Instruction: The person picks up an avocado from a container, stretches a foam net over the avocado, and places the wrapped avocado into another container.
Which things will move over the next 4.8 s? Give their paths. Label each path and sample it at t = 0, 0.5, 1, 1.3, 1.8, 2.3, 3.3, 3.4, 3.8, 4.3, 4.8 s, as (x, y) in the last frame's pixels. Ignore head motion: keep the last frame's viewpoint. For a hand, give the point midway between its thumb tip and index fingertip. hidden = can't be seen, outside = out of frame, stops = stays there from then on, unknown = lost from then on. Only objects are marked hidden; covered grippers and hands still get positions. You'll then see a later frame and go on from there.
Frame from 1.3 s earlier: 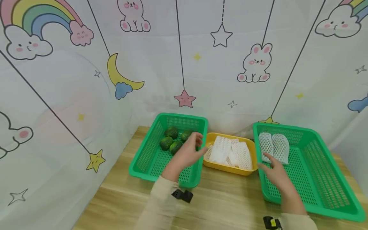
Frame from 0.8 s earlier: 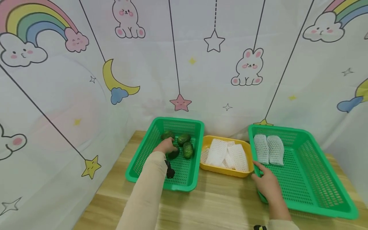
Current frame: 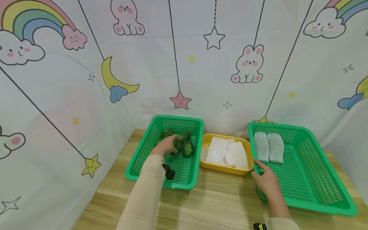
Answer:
green avocado: (178, 145) (185, 146) (201, 154) (214, 159) (226, 177) (225, 185) stops
white foam net: (217, 150) (217, 150) (217, 150) (217, 150) (217, 150) (217, 150) (217, 150) (216, 150) (214, 142) (214, 162) (214, 158)
left hand: (177, 145) (184, 144) (202, 153) (213, 156) (224, 174) (222, 182) (204, 160) (201, 160) (198, 154) (209, 158) (211, 160)
right hand: (249, 164) (249, 163) (250, 163) (250, 163) (249, 163) (250, 163) (218, 153) (216, 152) (220, 146) (213, 160) (216, 158)

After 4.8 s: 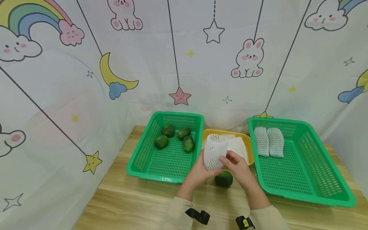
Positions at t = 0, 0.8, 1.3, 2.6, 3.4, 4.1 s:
green avocado: (224, 179) (222, 177) (232, 135) (214, 157) stops
white foam net: (215, 153) (209, 151) (210, 151) (209, 161) (208, 161) (212, 156)
right hand: (217, 154) (220, 173) (233, 137) (211, 156) (208, 157) (217, 147)

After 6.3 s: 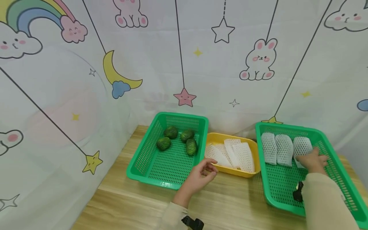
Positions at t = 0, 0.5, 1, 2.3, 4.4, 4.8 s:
green avocado: (191, 147) (191, 147) (191, 147) (190, 143) (230, 191) (230, 191)

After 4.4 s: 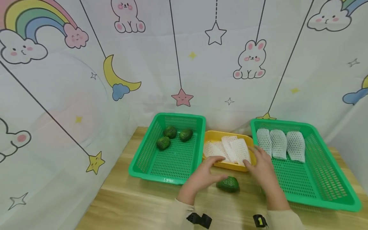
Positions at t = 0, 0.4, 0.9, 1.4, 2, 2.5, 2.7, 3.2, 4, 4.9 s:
green avocado: (228, 184) (228, 184) (228, 184) (228, 184) (227, 183) (232, 165) (237, 138) (223, 139) (212, 153) (208, 155)
white foam net: (215, 150) (214, 150) (219, 154) (226, 160) (206, 150) (208, 152) (209, 152) stops
left hand: (221, 166) (202, 155) (211, 154) (213, 156) (207, 154) (206, 154) (207, 155) (208, 155) (208, 156) (207, 153)

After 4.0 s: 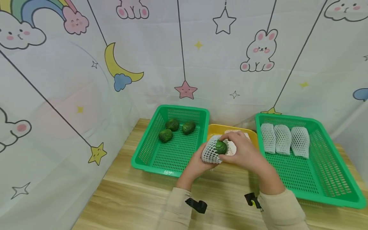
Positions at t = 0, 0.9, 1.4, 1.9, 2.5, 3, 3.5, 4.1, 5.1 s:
green avocado: (217, 148) (212, 150) (216, 144) (247, 147) (272, 150) (274, 150) stops
green avocado: (166, 135) (166, 135) (166, 135) (166, 135) (166, 135) (166, 135) (166, 135) (168, 137) (234, 160)
white foam net: (212, 150) (213, 150) (217, 146) (249, 150) (274, 152) (275, 153) (277, 149) stops
left hand: (211, 150) (211, 148) (203, 141) (206, 144) (207, 145) (209, 146) (172, 112) (168, 134) (229, 158)
right hand: (216, 147) (216, 140) (217, 140) unknown

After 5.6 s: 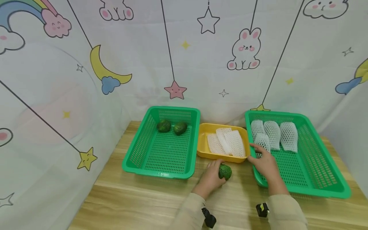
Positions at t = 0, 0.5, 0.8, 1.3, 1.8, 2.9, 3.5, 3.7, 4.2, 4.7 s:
green avocado: (224, 172) (222, 172) (222, 172) (222, 172) (222, 172) (223, 150) (222, 139) (218, 141) (206, 147) (205, 142)
white foam net: (235, 143) (235, 143) (228, 140) (217, 138) (212, 143) (203, 145) (205, 147) (205, 148) (200, 147) (199, 147)
left hand: (221, 169) (202, 149) (198, 150) (202, 146) (209, 146) (202, 150) (204, 152) stops
right hand: (245, 148) (238, 143) (231, 138) (222, 134) (218, 142) (218, 149) (217, 137) (213, 139) (202, 147) (203, 143)

